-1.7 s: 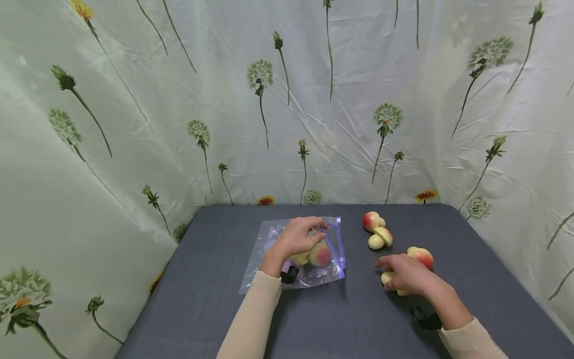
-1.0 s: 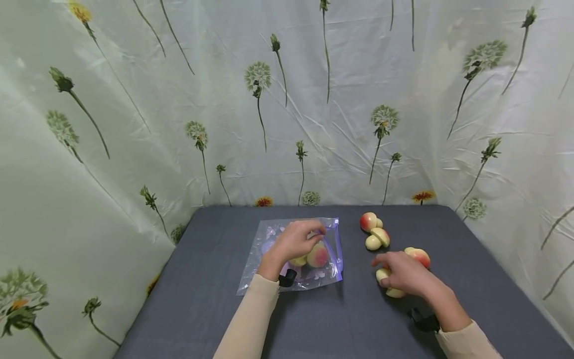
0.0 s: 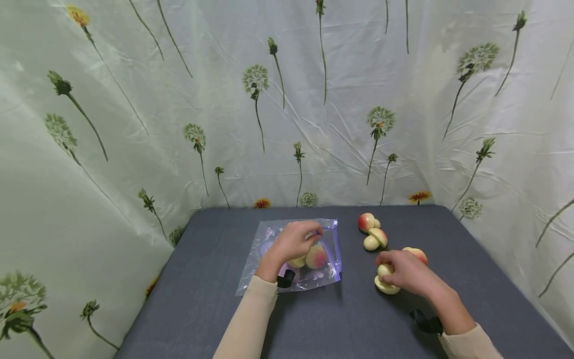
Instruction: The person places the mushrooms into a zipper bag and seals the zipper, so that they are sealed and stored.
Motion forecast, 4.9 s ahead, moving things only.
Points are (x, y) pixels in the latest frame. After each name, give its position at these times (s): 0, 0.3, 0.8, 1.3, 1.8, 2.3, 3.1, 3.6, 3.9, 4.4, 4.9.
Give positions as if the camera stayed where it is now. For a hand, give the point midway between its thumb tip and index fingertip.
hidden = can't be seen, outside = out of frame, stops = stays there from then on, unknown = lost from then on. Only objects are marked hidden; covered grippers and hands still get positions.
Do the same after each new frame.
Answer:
cream toy mushroom with red cap: (387, 279) (383, 273) (362, 255) (345, 254) (334, 252) (330, 247) (326, 241) (322, 242) (321, 242) (316, 244) (311, 246)
right hand: (379, 275) (376, 269) (358, 251) (344, 250) (332, 250) (330, 243) (327, 238) (325, 239) (323, 239) (319, 241) (315, 242)

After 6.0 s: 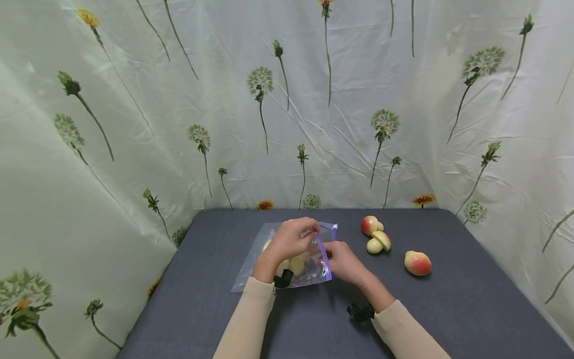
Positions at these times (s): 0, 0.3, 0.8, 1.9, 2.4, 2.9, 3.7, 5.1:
right hand: (313, 262) (316, 255) (328, 252) (355, 238) (363, 236) (369, 235) (369, 239) (371, 251)

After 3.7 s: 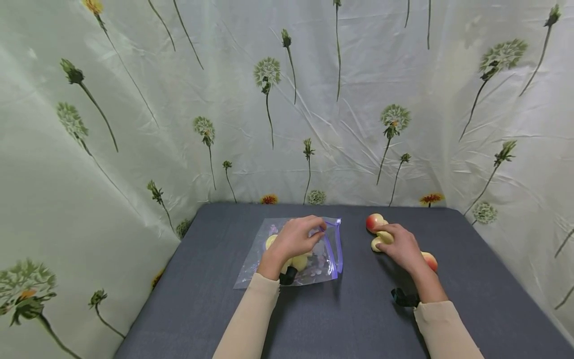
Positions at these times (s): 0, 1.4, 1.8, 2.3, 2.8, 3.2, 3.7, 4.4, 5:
cream toy mushroom with red cap: (382, 241) (381, 248) (379, 246) (381, 246) (379, 243) (377, 242) (372, 241) (359, 245) (348, 248)
right hand: (375, 238) (377, 250) (375, 246) (376, 246) (373, 241) (371, 240) (365, 240) (352, 244) (342, 247)

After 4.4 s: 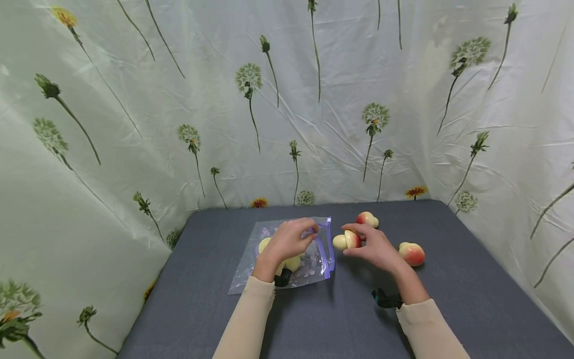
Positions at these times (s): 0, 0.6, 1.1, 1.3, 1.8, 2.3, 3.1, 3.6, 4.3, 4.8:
cream toy mushroom with red cap: (347, 241) (337, 245) (331, 247) (329, 247) (325, 250) (316, 251) (303, 257) (290, 261) stops
right hand: (341, 241) (331, 244) (326, 248) (324, 248) (320, 251) (314, 253) (310, 259) (298, 259) (310, 250) (323, 245)

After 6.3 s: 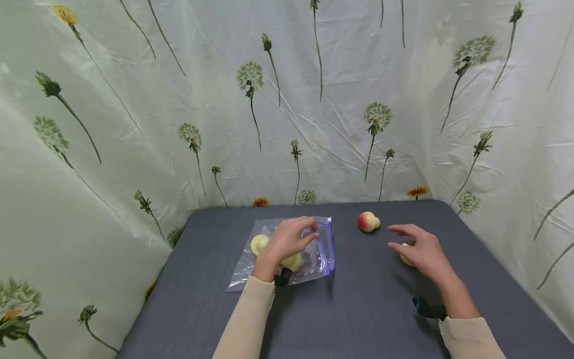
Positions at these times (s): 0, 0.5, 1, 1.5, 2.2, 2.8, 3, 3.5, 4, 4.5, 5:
cream toy mushroom with red cap: (410, 255) (410, 255) (412, 254) (411, 254) (410, 255) (409, 252) (410, 252) (407, 249) (405, 246) (401, 244) (396, 239)
right hand: (388, 237) (400, 241) (404, 247) (402, 253) (400, 256) (402, 253) (401, 250) (398, 248) (397, 244) (390, 247) (385, 241)

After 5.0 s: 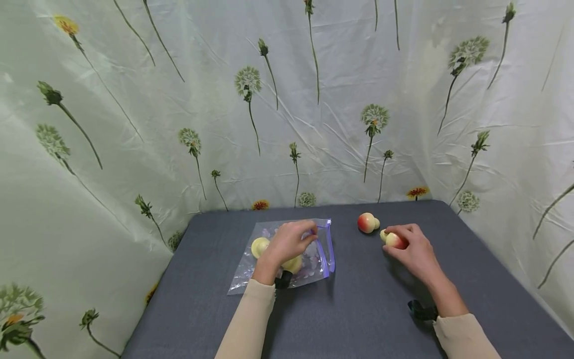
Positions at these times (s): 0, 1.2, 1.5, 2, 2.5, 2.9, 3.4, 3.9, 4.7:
cream toy mushroom with red cap: (394, 239) (373, 229) (367, 228) (358, 232) (347, 235) (338, 240) (330, 247) (321, 250) (305, 255)
right hand: (384, 241) (368, 228) (363, 229) (353, 232) (343, 236) (335, 241) (325, 248) (318, 253) (306, 260)

